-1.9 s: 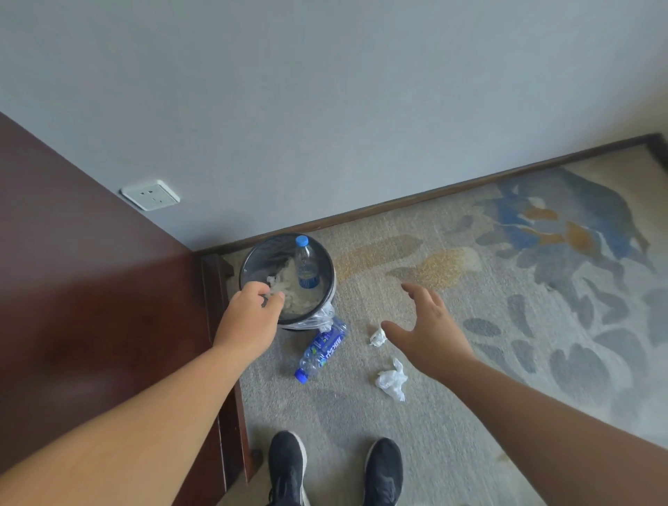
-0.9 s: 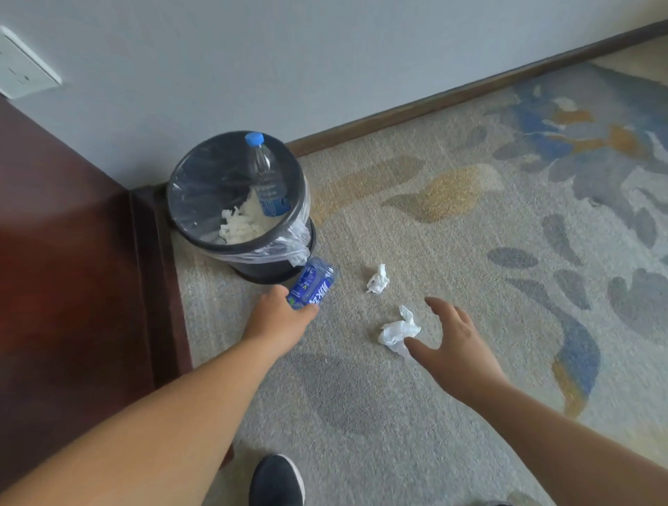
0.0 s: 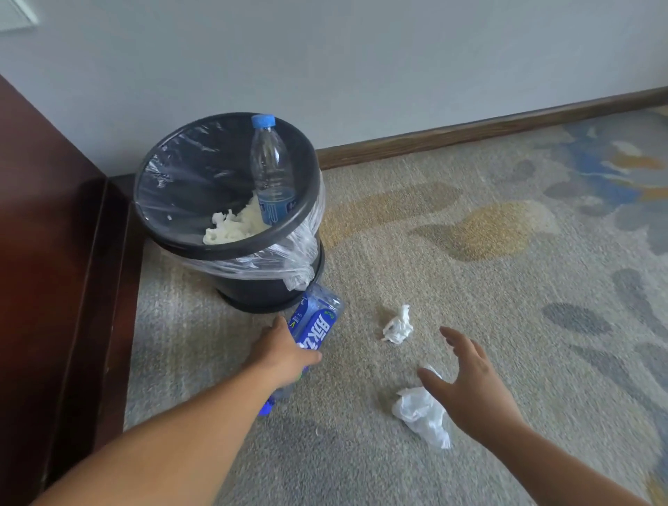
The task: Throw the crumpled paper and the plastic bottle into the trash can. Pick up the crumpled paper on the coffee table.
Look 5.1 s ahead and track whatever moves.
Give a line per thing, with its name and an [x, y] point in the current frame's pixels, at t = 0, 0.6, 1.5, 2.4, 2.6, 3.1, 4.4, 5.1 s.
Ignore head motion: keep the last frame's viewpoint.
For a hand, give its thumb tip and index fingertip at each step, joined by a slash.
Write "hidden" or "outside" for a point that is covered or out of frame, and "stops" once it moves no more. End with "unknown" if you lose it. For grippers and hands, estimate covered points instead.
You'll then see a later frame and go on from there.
plastic bottle with dark blue label: [307, 336] [325, 353] [340, 307] [181, 135] [195, 166] hidden hidden hidden
large crumpled white tissue: [422, 413] [409, 412] [406, 236] hidden hidden hidden hidden hidden
left hand: [322, 356]/[294, 334] [343, 372]/[319, 349] [367, 345]/[340, 295] [217, 143]/[182, 130] [225, 168]/[189, 157] [246, 113]/[239, 73] unknown
right hand: [418, 369]/[440, 324] [415, 406]/[409, 394] [404, 249]/[401, 254] [257, 163]/[260, 122] [269, 137]/[279, 109] [338, 53]/[365, 30] unknown

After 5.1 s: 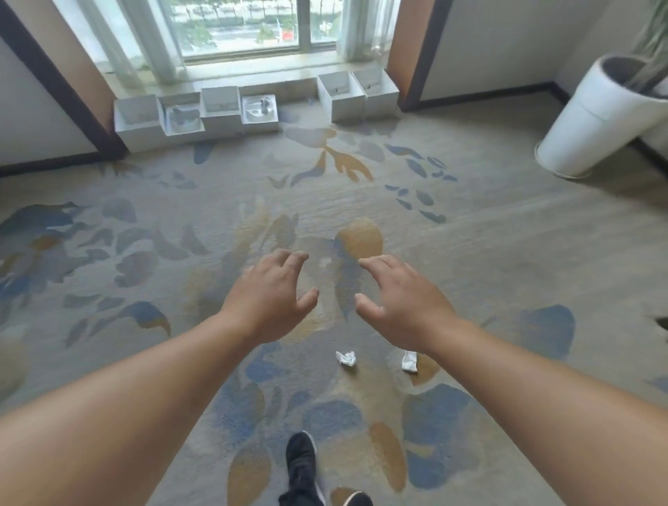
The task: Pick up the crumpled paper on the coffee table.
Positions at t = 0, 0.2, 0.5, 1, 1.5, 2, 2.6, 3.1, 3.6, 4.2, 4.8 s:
crumpled white paper ball: [347, 359] [347, 359] [347, 359] [347, 359] [356, 349] [366, 340] hidden hidden hidden hidden hidden
crumpled white paper piece: [410, 361] [410, 361] [410, 361] [410, 361] [410, 361] [406, 357] [399, 326] hidden hidden hidden hidden
left hand: [319, 284]/[306, 246] [344, 292]/[337, 261] [362, 323]/[358, 301] [360, 363]/[362, 348] [361, 344]/[362, 344] [365, 336]/[368, 336] [396, 332]/[403, 320] [423, 323]/[427, 324] [548, 304]/[545, 308] outside unknown
right hand: [355, 292]/[358, 255] [383, 294]/[388, 265] [399, 332]/[404, 313] [398, 358]/[402, 344] [399, 353]/[403, 338] [407, 365]/[405, 350] [396, 330]/[395, 327] [468, 346]/[469, 339] [632, 366]/[628, 361] outside unknown

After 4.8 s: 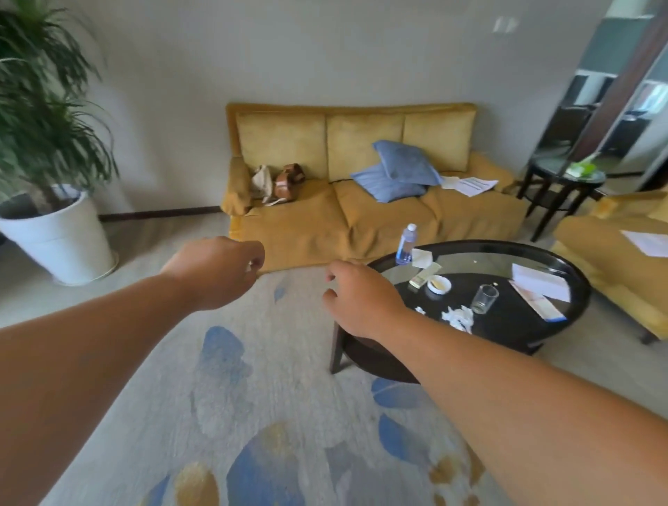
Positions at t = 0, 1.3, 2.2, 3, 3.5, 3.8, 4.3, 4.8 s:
crumpled white paper ball: hidden [419, 270] [388, 302] hidden hidden hidden hidden hidden
small crumpled white paper: hidden [430, 329] [430, 329] [430, 329] [431, 332] [435, 313] [428, 315] hidden
large crumpled white paper: [458, 318] [458, 318] [458, 318] [458, 318] [458, 318] [453, 317] [448, 332] [483, 289]
left hand: [256, 262]/[258, 264] [411, 259]/[412, 261] [390, 316]/[394, 308] [419, 316]/[422, 315] [428, 331]/[429, 331] [433, 313]/[436, 311] [426, 314]/[428, 314] [459, 282]/[454, 279]
right hand: [327, 286]/[328, 279] [474, 271]/[472, 269] [455, 315]/[454, 311] [465, 318]/[465, 315] [462, 318]/[461, 314] [459, 321]/[456, 307] [460, 326]/[453, 322] [486, 283]/[497, 286]

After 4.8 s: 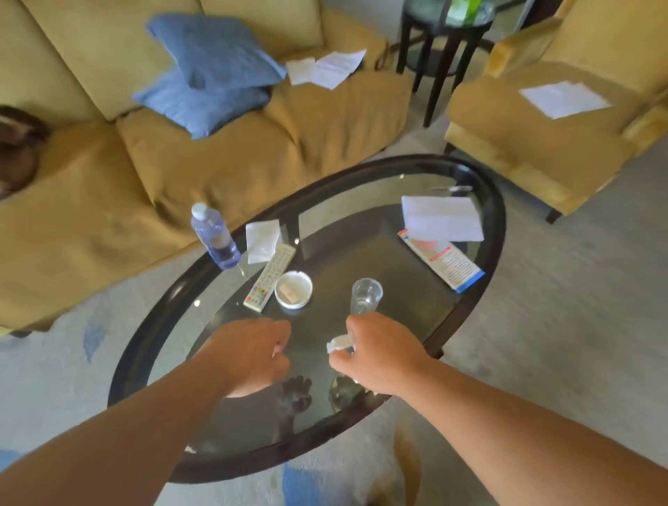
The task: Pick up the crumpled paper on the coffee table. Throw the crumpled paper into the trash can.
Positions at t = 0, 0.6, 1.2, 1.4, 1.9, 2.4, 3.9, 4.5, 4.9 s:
large crumpled white paper: [340, 344] [423, 460] hidden hidden hidden hidden hidden hidden hidden
left hand: [286, 353]/[274, 351] [267, 332]/[254, 326] unknown
right hand: [337, 348]/[360, 346] [447, 404]/[426, 372] unknown

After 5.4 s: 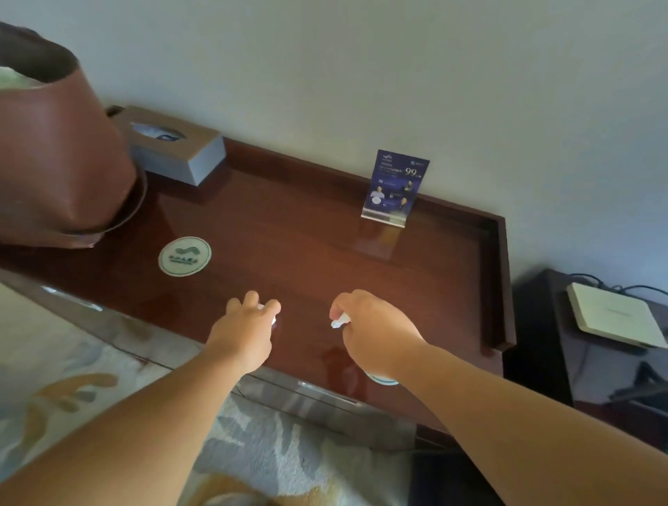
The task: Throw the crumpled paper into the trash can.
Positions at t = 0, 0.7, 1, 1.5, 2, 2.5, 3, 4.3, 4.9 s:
large crumpled white paper: [340, 320] [547, 428] outside hidden hidden hidden hidden outside outside
small white paper wad: [268, 314] [419, 364] outside hidden hidden hidden hidden hidden outside
left hand: [264, 327]/[271, 312] [410, 370]/[407, 371] outside unknown
right hand: [359, 325]/[332, 321] [583, 470]/[584, 479] unknown

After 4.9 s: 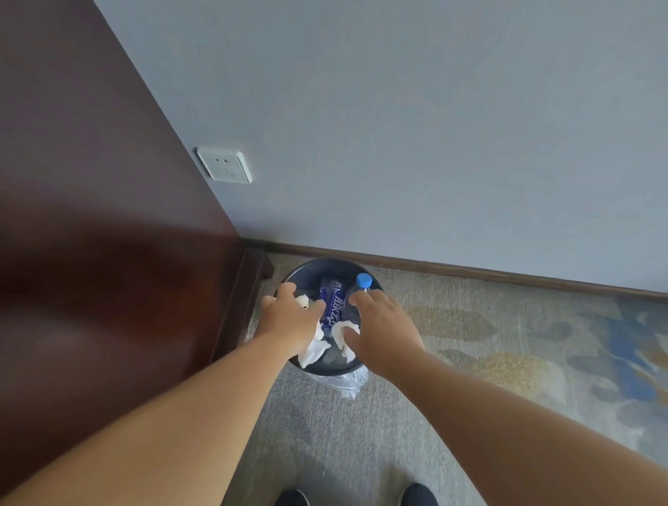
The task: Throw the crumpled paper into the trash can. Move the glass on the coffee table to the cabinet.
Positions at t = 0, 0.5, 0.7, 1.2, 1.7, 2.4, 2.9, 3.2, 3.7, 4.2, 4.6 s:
large crumpled white paper: [345, 338] [342, 353] [342, 353] [342, 353] hidden hidden hidden hidden hidden hidden hidden
left hand: [316, 298]/[294, 283] [306, 246]/[292, 236] outside unknown
right hand: [345, 320]/[350, 299] [410, 221]/[405, 186] unknown

